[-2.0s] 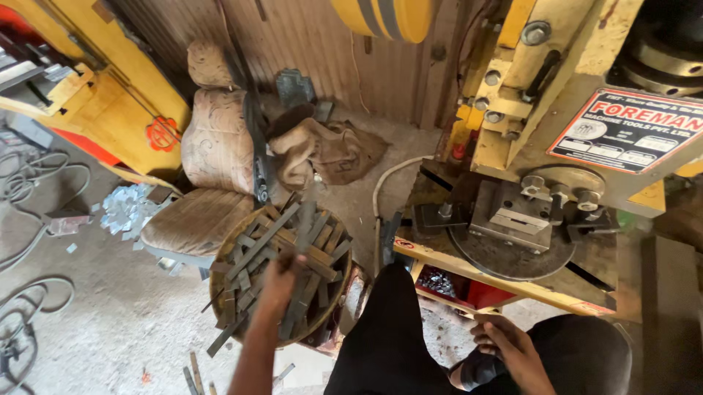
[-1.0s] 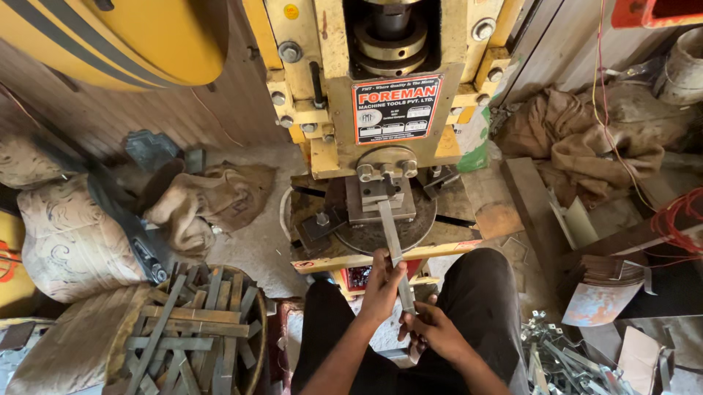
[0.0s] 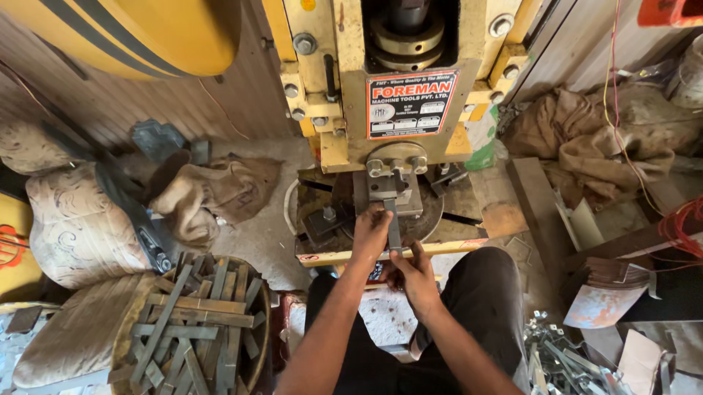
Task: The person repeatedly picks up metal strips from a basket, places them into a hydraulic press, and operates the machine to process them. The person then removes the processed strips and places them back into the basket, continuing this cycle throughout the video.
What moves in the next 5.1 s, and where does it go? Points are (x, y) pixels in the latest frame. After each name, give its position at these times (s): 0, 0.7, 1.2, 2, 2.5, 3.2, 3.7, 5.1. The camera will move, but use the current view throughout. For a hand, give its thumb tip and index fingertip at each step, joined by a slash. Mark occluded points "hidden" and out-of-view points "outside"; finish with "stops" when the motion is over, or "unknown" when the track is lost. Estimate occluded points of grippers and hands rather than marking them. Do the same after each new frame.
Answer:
grey metal strip: (393, 228) (393, 226) (395, 227) (389, 206) (389, 202) (390, 205) (397, 275) hidden
left hand: (391, 213)/(389, 213) (390, 211)/(392, 211) (391, 210)/(392, 213) (386, 211)/(390, 211) (385, 206)/(390, 210) (384, 206)/(389, 212) (395, 264)/(397, 264) (271, 301)/(273, 291)
right hand: (394, 250)/(396, 243) (393, 247)/(394, 242) (395, 246)/(395, 240) (394, 211)/(397, 206) (394, 208)/(396, 206) (395, 208)/(390, 212) (406, 322)/(400, 328) (393, 317)/(385, 311)

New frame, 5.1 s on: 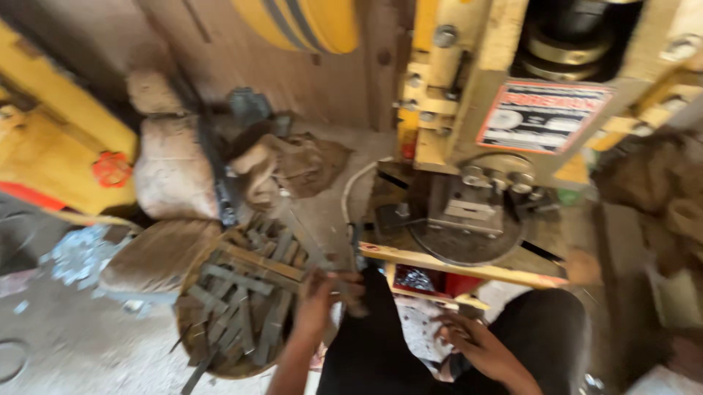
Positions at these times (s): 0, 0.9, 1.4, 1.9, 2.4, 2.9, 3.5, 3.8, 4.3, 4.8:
grey metal strip: (319, 258) (466, 258) (465, 245) (465, 244) (466, 244) (466, 216) (463, 215) (463, 216) (463, 215) (422, 328)
left hand: (329, 276)/(331, 267) (467, 257)/(474, 247) (466, 222)/(473, 223) (468, 220)/(474, 221) (466, 218)/(469, 224) (461, 220)/(464, 223) (458, 217)/(463, 220) (458, 217)/(463, 219) (457, 215)/(461, 219) (432, 313)/(434, 307)
right hand: (444, 327)/(435, 319) (471, 303)/(472, 296) (468, 264)/(474, 244) (470, 261)/(477, 242) (469, 260)/(476, 241) (469, 229)/(473, 227) (468, 219)/(472, 221) (468, 218)/(472, 220) (467, 218)/(459, 223) (437, 376)/(429, 369)

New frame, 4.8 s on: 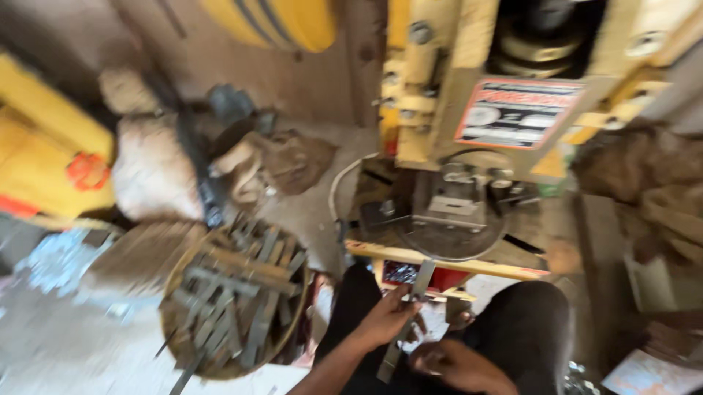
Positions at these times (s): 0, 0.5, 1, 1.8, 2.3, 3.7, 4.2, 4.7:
grey metal strip: hidden hidden (254, 262) (452, 271) (450, 251) (447, 238) (447, 207) (448, 207)
small flat metal piece: hidden (432, 313) (450, 308) hidden hidden hidden hidden hidden
left hand: (417, 302)/(420, 297) (242, 310)/(248, 283) (272, 258)/(269, 246) (446, 236)/(448, 221) (450, 236)/(452, 234) (448, 216)/(448, 217) (443, 210)/(447, 213) (445, 208)/(449, 214)
right hand: (423, 364)/(416, 358) (419, 317)/(413, 317) (435, 325)/(427, 318) (459, 326)/(459, 324) (454, 283)/(459, 263) (452, 261)/(457, 239) (451, 213)/(453, 212) (453, 212)/(453, 212)

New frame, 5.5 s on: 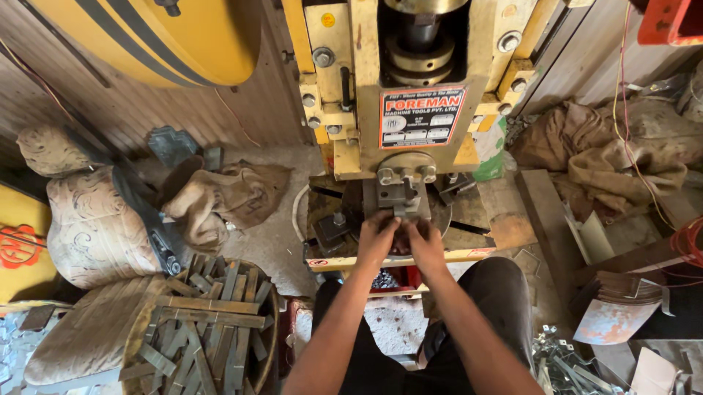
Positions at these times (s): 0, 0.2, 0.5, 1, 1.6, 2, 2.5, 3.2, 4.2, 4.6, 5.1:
grey metal strip: (399, 217) (401, 262) (346, 336) hidden hidden hidden hidden hidden hidden hidden hidden
rusty metal strip: (212, 317) (212, 317) (212, 317) (212, 317) (222, 316) (232, 312) (276, 301) (414, 269) (399, 239) (396, 236) (396, 235)
small flat metal piece: hidden hidden (424, 303) (400, 296) (409, 301) (421, 303) (424, 302) hidden hidden hidden hidden
left hand: (397, 217)/(399, 218) (395, 237)/(403, 238) (356, 326)/(355, 333) (235, 340)/(241, 314) (262, 308)/(267, 287) (261, 300)/(268, 280) (284, 300)/(285, 285) (402, 242)/(393, 226) (398, 226)/(402, 218) stops
right hand: (408, 223)/(402, 226) (404, 294)/(401, 297) (417, 326)/(410, 327) (399, 303)/(393, 304) (409, 305)/(401, 307) (414, 312)/(405, 312) (412, 317)/(404, 318) (442, 303)/(426, 315) (403, 267)/(408, 247) stops

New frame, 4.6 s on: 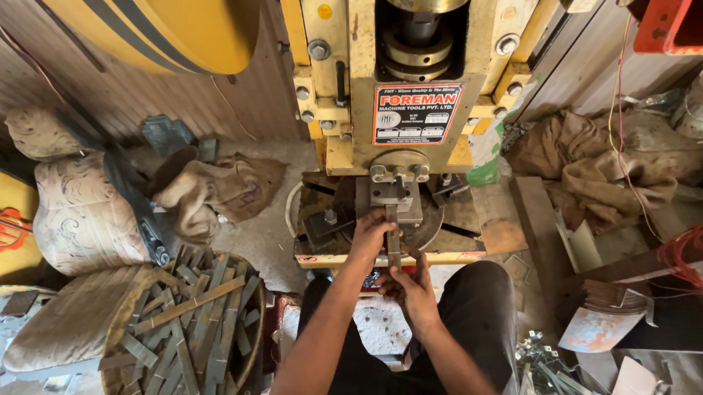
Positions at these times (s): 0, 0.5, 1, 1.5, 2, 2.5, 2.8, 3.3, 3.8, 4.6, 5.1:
rusty metal strip: (392, 237) (391, 235) (393, 236) (390, 213) (389, 211) (389, 210) (389, 211) (395, 230) (343, 291) hidden hidden
left hand: (393, 224)/(397, 218) (392, 222)/(396, 217) (392, 224)/(393, 217) (383, 214)/(389, 214) (383, 212)/(388, 212) (383, 212)/(389, 212) (383, 212)/(389, 212) (389, 222)/(395, 221) (346, 311)/(344, 302) (199, 319)/(191, 292) (209, 315)/(200, 297)
right hand: (395, 268)/(404, 249) (395, 267)/(401, 249) (397, 264)/(400, 249) (391, 219)/(396, 216) (391, 217)/(396, 215) (391, 216)/(395, 214) (392, 216)/(396, 215) (401, 242)/(399, 238) (409, 321)/(405, 319) (376, 321)/(372, 317) (369, 316)/(369, 308)

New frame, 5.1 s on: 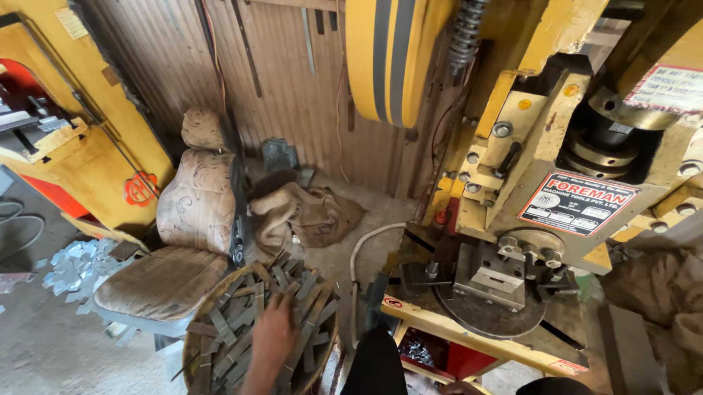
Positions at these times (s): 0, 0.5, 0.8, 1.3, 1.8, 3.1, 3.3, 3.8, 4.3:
rusty metal strip: (294, 307) (448, 343) (477, 351) (496, 351) (493, 351) (500, 314) stops
left hand: (294, 318)/(293, 298) (449, 343)/(448, 335) (480, 348)/(477, 341) (496, 365)/(492, 342) (489, 365)/(489, 340) (485, 302)/(482, 292) stops
right hand: (432, 386)/(430, 378) outside outside outside outside (494, 349)/(494, 328) (495, 349)/(496, 327) stops

